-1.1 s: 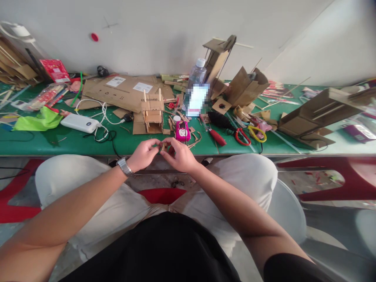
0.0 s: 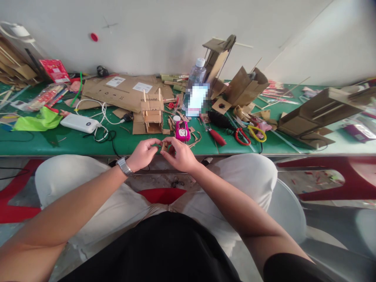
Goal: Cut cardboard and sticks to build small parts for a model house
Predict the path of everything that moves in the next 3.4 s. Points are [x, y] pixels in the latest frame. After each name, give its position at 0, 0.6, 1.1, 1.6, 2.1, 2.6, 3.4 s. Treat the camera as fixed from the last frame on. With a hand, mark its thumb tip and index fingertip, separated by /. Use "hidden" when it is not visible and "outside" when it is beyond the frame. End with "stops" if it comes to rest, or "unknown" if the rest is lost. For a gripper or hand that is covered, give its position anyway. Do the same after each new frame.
left hand: [158, 148]/[162, 147] [163, 147]/[162, 147] [161, 147]/[161, 147] [164, 146]/[162, 148] [164, 146]/[163, 148] [170, 150]/[166, 152] [173, 149]/[169, 152]
right hand: [162, 152]/[163, 143] [161, 153]/[165, 143] [166, 146]/[162, 145] [168, 146]/[166, 147] [168, 146]/[166, 146] [169, 148]/[167, 148] [170, 144]/[175, 148]

